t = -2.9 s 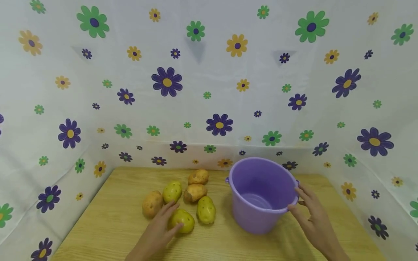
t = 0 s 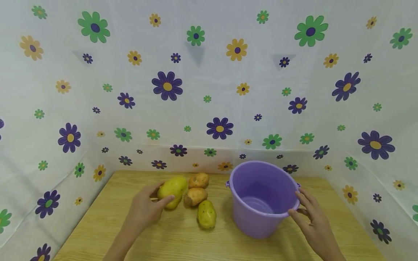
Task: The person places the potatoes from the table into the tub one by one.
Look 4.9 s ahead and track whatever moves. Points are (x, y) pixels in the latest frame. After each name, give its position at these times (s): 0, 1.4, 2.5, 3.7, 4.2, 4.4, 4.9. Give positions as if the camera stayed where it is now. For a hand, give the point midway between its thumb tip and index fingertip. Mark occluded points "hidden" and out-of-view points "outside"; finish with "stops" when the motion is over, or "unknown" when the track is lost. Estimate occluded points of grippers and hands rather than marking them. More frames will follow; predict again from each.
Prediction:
yellow-green potato: (172, 188) (199, 171) (258, 179) (263, 200) (258, 212) stops
left hand: (172, 188) (200, 170) (255, 177) (267, 185) (240, 178) (228, 177) (198, 181)

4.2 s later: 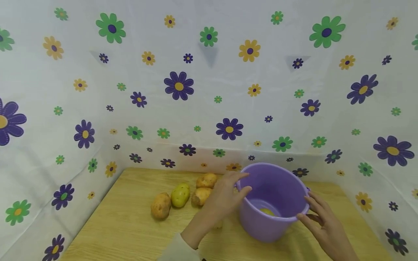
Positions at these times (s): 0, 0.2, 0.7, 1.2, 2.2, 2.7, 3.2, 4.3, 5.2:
brown potato: (161, 206) (161, 206) (161, 206) (161, 206) (161, 206) (161, 205) (161, 204) (157, 200) (153, 178)
left hand: (250, 179) (237, 178) (207, 181) (181, 187) (162, 201) (163, 202) (162, 202) (159, 198) (156, 176)

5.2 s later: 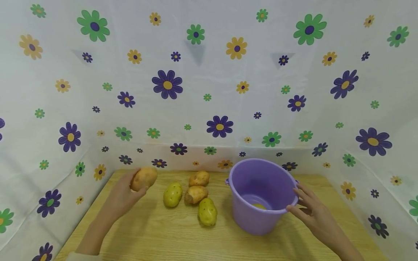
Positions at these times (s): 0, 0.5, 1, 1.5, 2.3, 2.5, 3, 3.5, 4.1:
brown potato: (144, 179) (150, 167) (159, 163) (186, 160) (231, 165) (241, 170) (261, 178) (270, 184) (271, 200)
left hand: (147, 176) (152, 165) (161, 162) (188, 158) (232, 163) (242, 167) (261, 175) (270, 182) (272, 183)

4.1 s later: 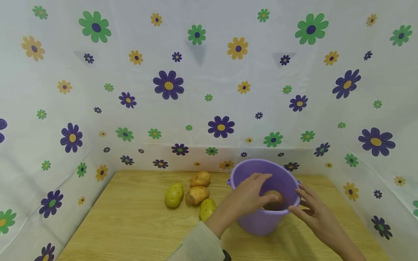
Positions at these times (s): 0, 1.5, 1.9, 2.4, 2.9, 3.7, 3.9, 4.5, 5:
left hand: (273, 184) (228, 170) (208, 171) (189, 171) (176, 171) (175, 182) (174, 186) (175, 192) (176, 192)

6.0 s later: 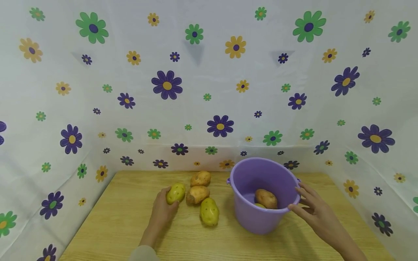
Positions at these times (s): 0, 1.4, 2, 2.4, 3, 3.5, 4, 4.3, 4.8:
yellow-green potato: (176, 194) (171, 182) (170, 174) (169, 169) (168, 160) (166, 158) (176, 157) (187, 159) (205, 160)
left hand: (176, 192) (172, 180) (170, 172) (169, 168) (167, 160) (166, 157) (177, 157) (188, 157) (206, 158)

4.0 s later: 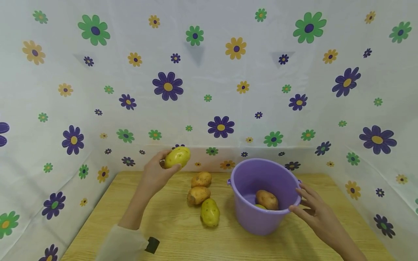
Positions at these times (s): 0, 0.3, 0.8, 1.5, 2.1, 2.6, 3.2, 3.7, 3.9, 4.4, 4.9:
yellow-green potato: (177, 158) (187, 159) (206, 160) (235, 166) (249, 173) (253, 180) (248, 197) stops
left hand: (178, 157) (188, 157) (207, 159) (236, 165) (249, 170) (251, 173) (251, 172) (236, 168) (230, 167) (210, 169) (203, 181)

